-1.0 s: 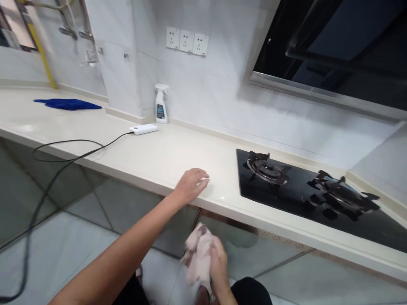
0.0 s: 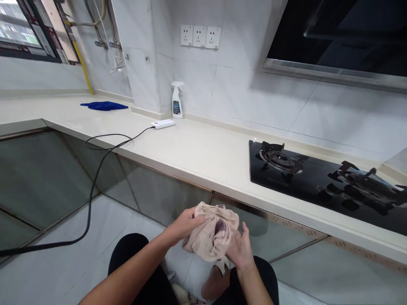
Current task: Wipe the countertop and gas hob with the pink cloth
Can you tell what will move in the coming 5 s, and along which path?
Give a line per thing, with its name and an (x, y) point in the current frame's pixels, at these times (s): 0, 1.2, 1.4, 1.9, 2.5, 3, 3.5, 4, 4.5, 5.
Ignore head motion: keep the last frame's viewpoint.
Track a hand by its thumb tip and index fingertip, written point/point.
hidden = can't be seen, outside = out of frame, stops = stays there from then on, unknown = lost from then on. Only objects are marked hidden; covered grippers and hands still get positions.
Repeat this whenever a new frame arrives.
pink cloth: (212, 231) (237, 182) (237, 182) (210, 171) (307, 188) (206, 168) (298, 194) (372, 229) (221, 176) (219, 169)
left hand: (211, 220)/(211, 216) (209, 167)/(216, 170) (206, 164)/(213, 166) (191, 153)/(193, 153) (194, 156)/(192, 154) (192, 152)/(191, 153) stops

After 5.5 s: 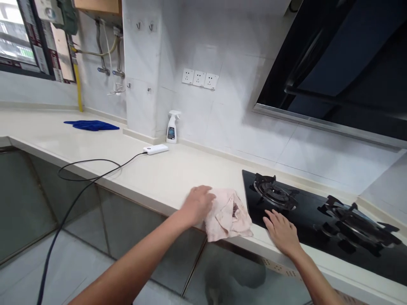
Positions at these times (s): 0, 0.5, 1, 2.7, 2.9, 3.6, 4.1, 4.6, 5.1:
pink cloth: (225, 214) (228, 212) (187, 181) (123, 184) (131, 187) (256, 246) (175, 211) (129, 185) (190, 217)
left hand: (208, 199)/(211, 198) (255, 223)/(248, 207) (200, 180)/(193, 172) (114, 197)/(123, 175) (122, 200)/(131, 179) (249, 243)/(251, 235) (164, 207)/(167, 202) (118, 196)/(126, 179) (182, 217)/(185, 208)
right hand: (267, 219)/(265, 212) (265, 224)/(265, 214) (268, 228)/(264, 219) (267, 226)/(267, 212) stops

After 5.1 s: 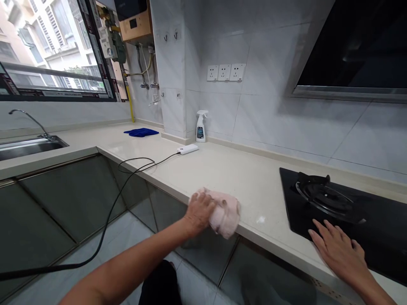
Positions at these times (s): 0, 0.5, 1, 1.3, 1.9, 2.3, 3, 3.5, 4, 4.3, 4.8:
pink cloth: (221, 213) (262, 239) (177, 184) (223, 209) (329, 257) (305, 250) outside outside (260, 225) (362, 281) outside
left hand: (213, 212)/(215, 203) (247, 231)/(251, 226) (171, 189)/(174, 179) (215, 212)/(219, 204) (302, 262)/(316, 253) (245, 199)/(243, 194) (246, 201)/(242, 194) (252, 204)/(246, 197) (244, 198)/(242, 195) (247, 200)/(243, 195) (247, 200)/(245, 196)
right hand: (312, 235)/(312, 223) (312, 234)/(313, 222) (309, 227)/(311, 218) (310, 223)/(308, 216) (306, 249)/(303, 230) (267, 245)/(282, 230) outside outside (248, 231)/(245, 217) (342, 285)/(347, 266) outside

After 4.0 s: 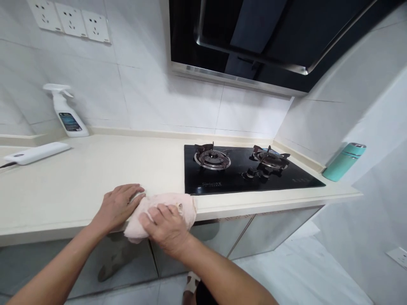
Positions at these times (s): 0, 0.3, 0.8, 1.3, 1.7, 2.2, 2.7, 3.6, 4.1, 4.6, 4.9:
pink cloth: (160, 214) (229, 209) (256, 194) (231, 192) (160, 205) (170, 204) (172, 162) (30, 201) (53, 226) (157, 159) (158, 165)
left hand: (141, 196)/(143, 192) (143, 197)/(144, 193) (143, 197)/(145, 193) (144, 198)/(146, 194) (131, 188)/(138, 183) (142, 195)/(145, 188) (145, 205)/(143, 190) outside outside/(9, 205) (18, 203)/(6, 206) (22, 202)/(13, 205)
right hand: (146, 230)/(141, 217) (221, 220)/(224, 205) (244, 184)/(245, 184) (212, 180)/(215, 176) (130, 208)/(131, 192) (161, 203)/(163, 191) (166, 160)/(170, 155) outside/(10, 200) (39, 238)/(33, 222) (151, 155)/(156, 152) (145, 164)/(157, 158)

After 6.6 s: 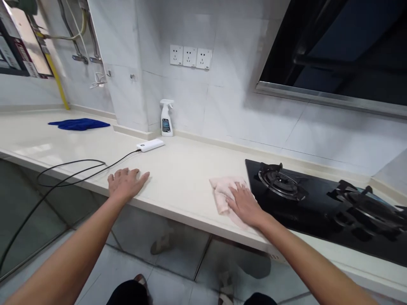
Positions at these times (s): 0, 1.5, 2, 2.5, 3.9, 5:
pink cloth: (229, 197) (142, 203) (107, 193) (100, 189) (134, 220) outside
left hand: (148, 173)/(138, 172) (156, 199)/(152, 189) (115, 182)/(116, 178) (113, 176)/(112, 172) (127, 207)/(121, 200) outside/(274, 288)
right hand: (226, 199)/(229, 187) (174, 213)/(165, 198) unknown

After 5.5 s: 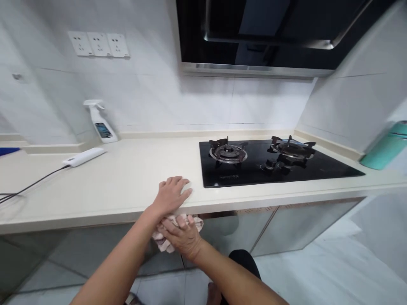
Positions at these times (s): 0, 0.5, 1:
pink cloth: (176, 231) (261, 217) (229, 223)
right hand: (165, 233)/(155, 229) (264, 219)/(257, 214) (220, 220)/(218, 210)

